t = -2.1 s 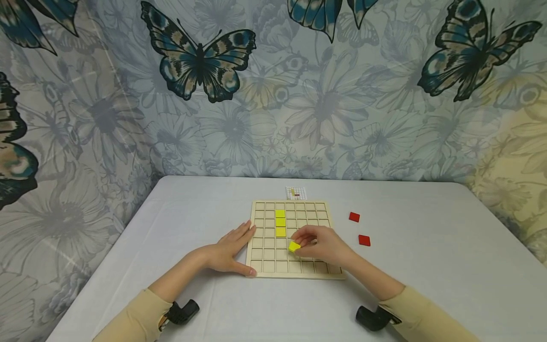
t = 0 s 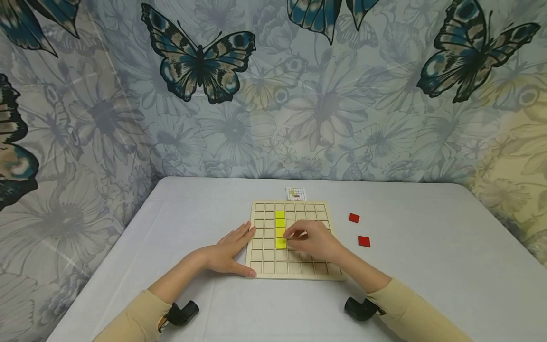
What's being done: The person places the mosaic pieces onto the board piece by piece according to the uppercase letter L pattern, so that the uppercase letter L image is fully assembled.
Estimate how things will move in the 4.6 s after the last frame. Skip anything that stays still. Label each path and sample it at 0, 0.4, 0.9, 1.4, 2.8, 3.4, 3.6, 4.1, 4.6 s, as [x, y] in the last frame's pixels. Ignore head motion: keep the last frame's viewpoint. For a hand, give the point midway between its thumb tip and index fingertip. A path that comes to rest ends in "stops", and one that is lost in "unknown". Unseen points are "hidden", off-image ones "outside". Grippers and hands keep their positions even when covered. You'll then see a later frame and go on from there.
red square mosaic tile: [354, 218] [354, 218] hidden hidden [354, 218] [349, 217] [345, 218] [328, 224] [313, 233]
right hand: [294, 242] [310, 228] [336, 216] [354, 213] [364, 219] [358, 217] [354, 218] [338, 225] [322, 234]

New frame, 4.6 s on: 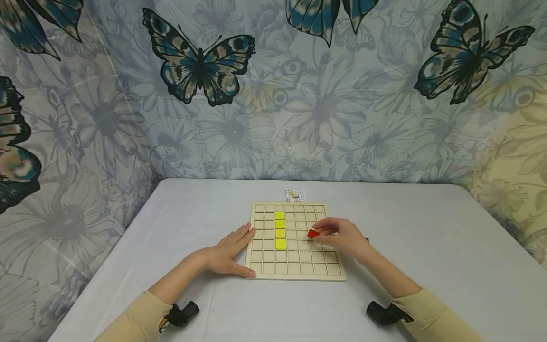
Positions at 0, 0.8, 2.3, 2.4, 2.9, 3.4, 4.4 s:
red square mosaic tile: [313, 234] [297, 243] stops
right hand: [321, 235] [305, 245] [301, 247] [303, 246] [316, 244] [327, 243] [358, 235]

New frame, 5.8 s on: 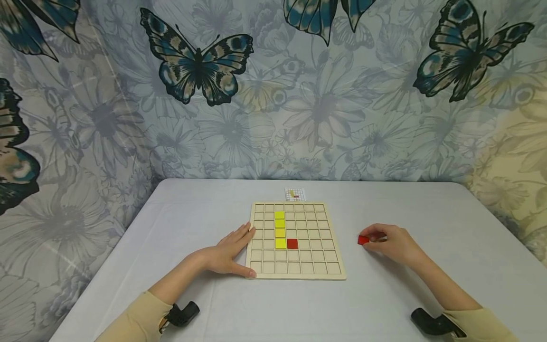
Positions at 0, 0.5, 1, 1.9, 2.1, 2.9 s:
red square mosaic tile: [363, 240] [362, 239] [353, 238] [332, 241] [324, 243] [310, 245]
right hand: [371, 242] [370, 241] [361, 239] [339, 242] [332, 245] [318, 247]

